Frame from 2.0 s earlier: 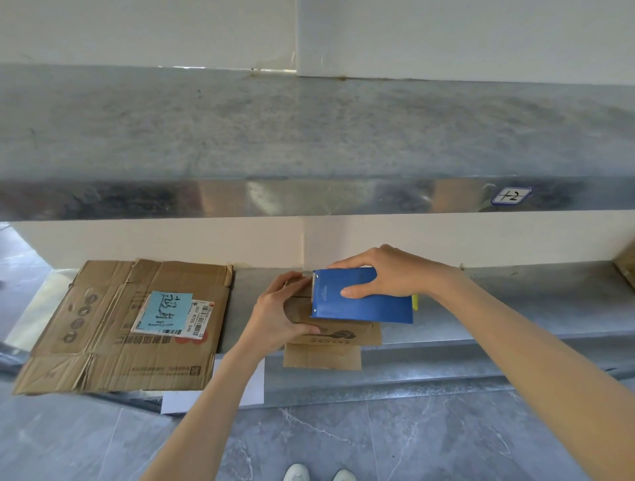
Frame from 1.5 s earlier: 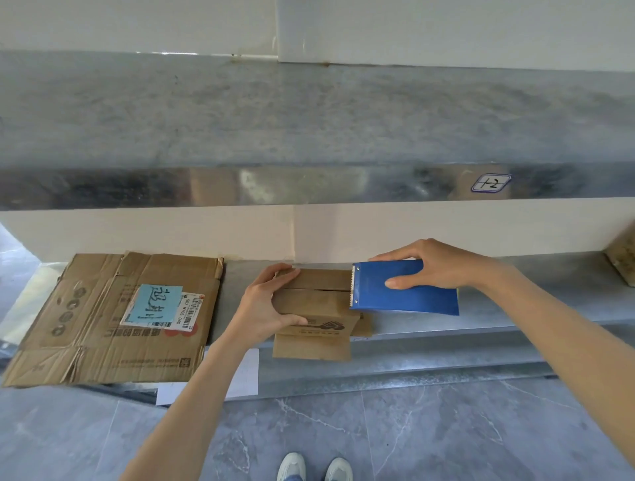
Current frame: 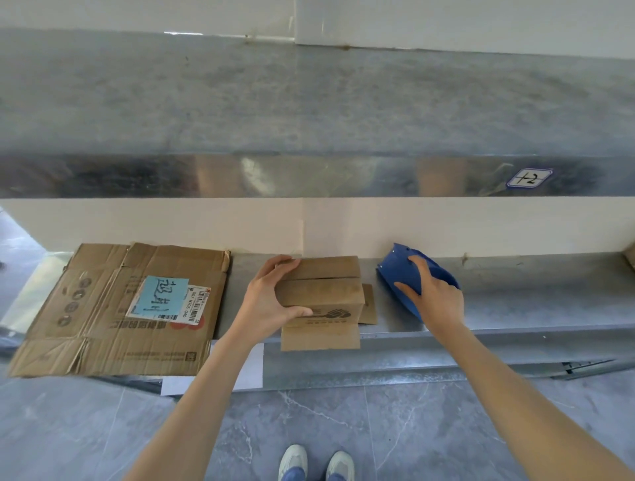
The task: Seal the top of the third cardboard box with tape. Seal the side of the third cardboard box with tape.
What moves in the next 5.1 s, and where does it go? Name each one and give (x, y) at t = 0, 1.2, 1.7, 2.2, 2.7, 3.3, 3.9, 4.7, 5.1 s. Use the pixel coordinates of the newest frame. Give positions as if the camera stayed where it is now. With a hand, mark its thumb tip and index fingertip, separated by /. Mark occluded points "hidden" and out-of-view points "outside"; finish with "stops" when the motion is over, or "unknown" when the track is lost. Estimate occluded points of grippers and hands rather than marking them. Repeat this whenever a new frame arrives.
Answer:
blue tape dispenser: (413, 280) (415, 281) (415, 281) (415, 281) (415, 281) (415, 281) (426, 289) (418, 277) (419, 280)
small brown cardboard box: (320, 295) (314, 291) (316, 292) (313, 293) (298, 282) (298, 286) (349, 290) stops
left hand: (314, 311)/(300, 261) (315, 309)/(299, 262) (323, 308)/(285, 253) (323, 309)/(286, 254) (299, 296)/(299, 255) (294, 297)/(289, 260) (310, 300)/(281, 270) (322, 328)/(303, 291) (319, 322)/(305, 287)
right hand: (398, 286)/(411, 265) (320, 298)/(313, 267) (328, 277)/(339, 246) (329, 277)/(342, 248) (327, 274)/(328, 253) (323, 279)/(325, 261) (401, 263)/(402, 253) (411, 288)/(404, 241) (406, 293)/(404, 239)

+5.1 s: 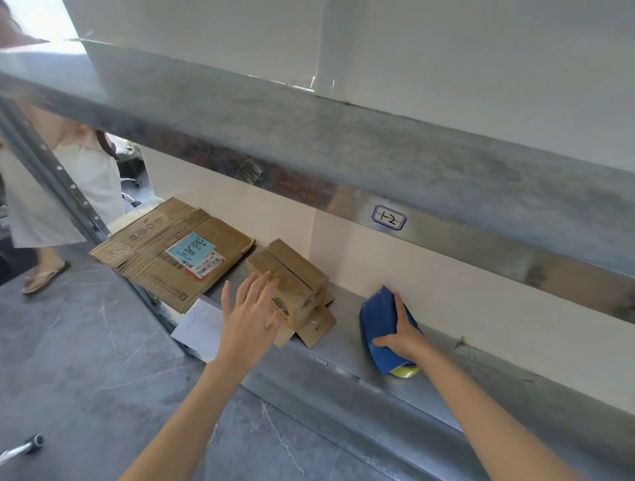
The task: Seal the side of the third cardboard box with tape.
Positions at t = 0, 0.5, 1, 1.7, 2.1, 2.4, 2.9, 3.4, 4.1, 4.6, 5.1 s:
blue tape dispenser: (387, 331) (385, 328) (363, 314) (327, 336) (325, 336) (304, 328) (267, 322) (276, 330) (286, 331) (281, 332) (271, 329)
left hand: (273, 314)/(275, 280) (273, 317)/(275, 284) (305, 292)/(312, 270) (294, 313)/(313, 305) (293, 315)/(310, 307) (275, 309)/(295, 302) (240, 310)/(256, 294) (257, 306)/(275, 299) (269, 322)/(263, 303) (259, 314)/(259, 299) (257, 326)/(252, 303)
right hand: (373, 340)/(398, 292) (377, 340)/(388, 290) (359, 333)/(355, 282) (329, 363)/(311, 313) (325, 367)/(308, 316) (307, 354)/(288, 304) (276, 349)/(251, 304) (286, 358)/(265, 306) (292, 338)/(289, 281) (287, 338)/(282, 284) (273, 334)/(271, 278)

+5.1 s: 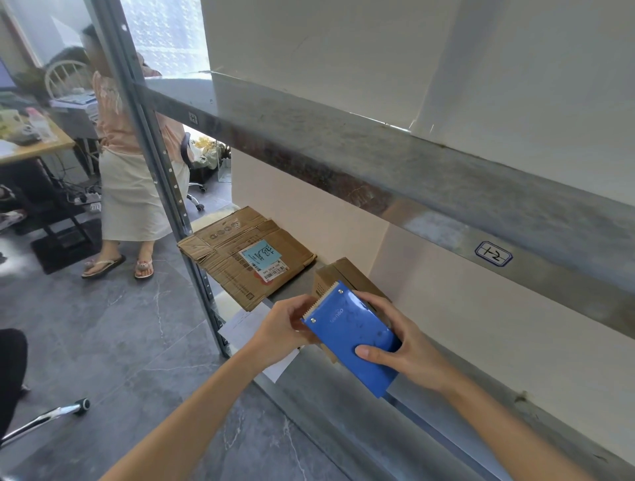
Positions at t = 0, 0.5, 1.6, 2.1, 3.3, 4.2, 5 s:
blue tape dispenser: (352, 338) (342, 330) (345, 334) (354, 333) (349, 329) (349, 333) (343, 341)
left hand: (329, 334)/(329, 312) (321, 320)/(318, 301) (320, 318)/(321, 306) (331, 342)/(326, 307) (314, 322)/(317, 314) (311, 318)/(318, 309) (299, 323)/(306, 314)
right hand: (353, 344)/(353, 292) (343, 333)/(345, 284) (344, 336)/(346, 289) (354, 335)/(356, 287) (349, 332)/(350, 285) (349, 336)/(349, 288) (346, 349)/(342, 299)

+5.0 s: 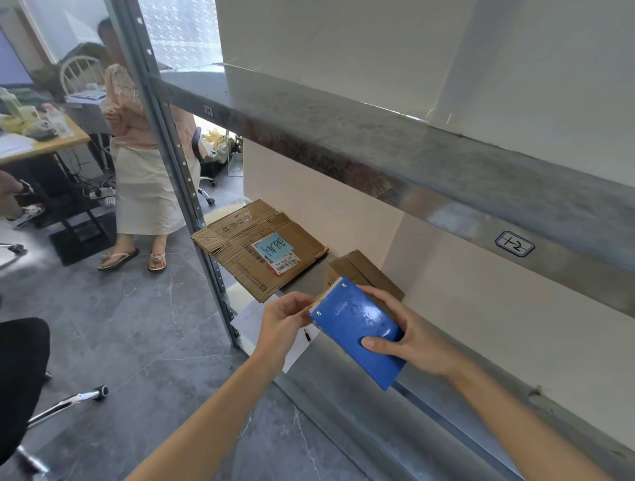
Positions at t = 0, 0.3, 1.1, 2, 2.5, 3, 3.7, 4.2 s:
blue tape dispenser: (357, 331) (363, 342) (384, 342) (482, 358) (483, 356) (476, 354) (474, 346) (477, 346)
small brown cardboard box: (361, 273) (361, 273) (361, 273) (361, 273) (361, 273) (361, 273) (378, 269) (378, 271)
left hand: (313, 314)/(321, 305) (308, 287)/(310, 292) (335, 305)/(321, 290) (363, 311)/(359, 291) (365, 319)/(368, 300) (363, 318)/(367, 302) (361, 310)/(368, 299) (376, 323)/(368, 308)
right hand: (361, 340)/(357, 290) (362, 353)/(352, 301) (373, 351)/(366, 304) (467, 363)/(460, 325) (468, 359)/(461, 323) (465, 357)/(460, 320) (464, 352)/(462, 311) (466, 353)/(463, 311)

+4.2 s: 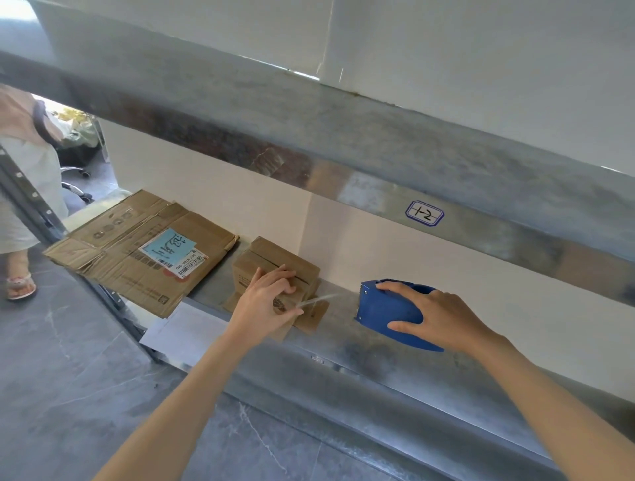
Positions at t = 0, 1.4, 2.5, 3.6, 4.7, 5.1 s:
blue tape dispenser: (399, 314) (358, 299) (357, 302) (388, 312) stops
small brown cardboard box: (277, 279) (273, 298) (281, 295) stops
left hand: (301, 310)/(290, 296) (291, 319)/(291, 291) (292, 316)/(294, 295) (283, 311)/(289, 298) (261, 316)/(274, 294) (255, 322)/(273, 296)
right hand: (390, 320)/(382, 280) (346, 307)/(333, 267) (340, 303)/(342, 268) (328, 304)/(332, 279) (313, 299)/(300, 291) (327, 299)/(301, 289)

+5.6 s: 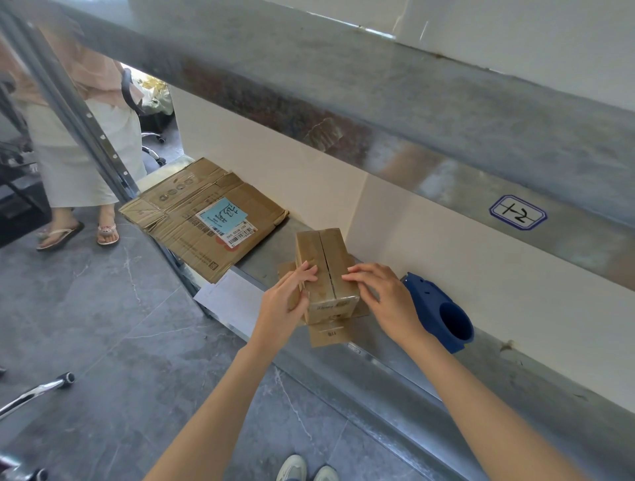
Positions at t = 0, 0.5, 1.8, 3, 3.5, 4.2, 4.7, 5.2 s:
small brown cardboard box: (325, 278) (325, 278) (327, 279) (326, 277) (320, 276) (307, 269) (286, 261) (280, 255)
left hand: (304, 289)/(315, 279) (321, 290)/(318, 277) (309, 306)/(317, 279) (304, 278)/(310, 244) (312, 289)/(311, 235) (275, 290)/(284, 242) (259, 281)/(261, 256) (258, 283)/(262, 246)
right hand: (359, 284)/(345, 277) (345, 284)/(345, 277) (361, 288)/(348, 275) (341, 300)/(350, 255) (314, 292)/(362, 251) (319, 288)/(349, 247) (285, 282)/(321, 251) (300, 286)/(303, 253)

